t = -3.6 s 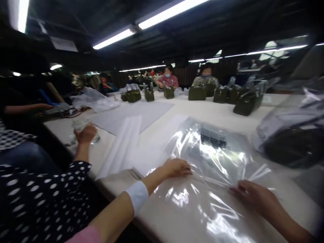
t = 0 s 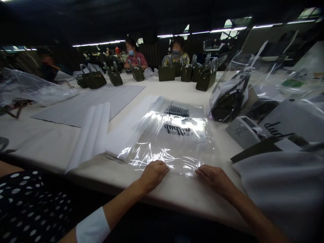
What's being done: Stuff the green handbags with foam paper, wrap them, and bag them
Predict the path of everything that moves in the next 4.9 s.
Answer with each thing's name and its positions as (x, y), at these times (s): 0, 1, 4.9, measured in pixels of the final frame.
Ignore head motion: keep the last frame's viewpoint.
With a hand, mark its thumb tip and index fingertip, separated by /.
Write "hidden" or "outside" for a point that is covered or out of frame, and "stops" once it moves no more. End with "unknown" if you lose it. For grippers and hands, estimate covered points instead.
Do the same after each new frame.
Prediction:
clear plastic bag with black logo: (175, 143) (178, 146) (182, 144)
left hand: (168, 169)/(167, 173) (162, 161)/(160, 163) (187, 155)/(189, 155)
right hand: (197, 172)/(201, 178) (199, 183)/(195, 181) (313, 164)/(290, 126)

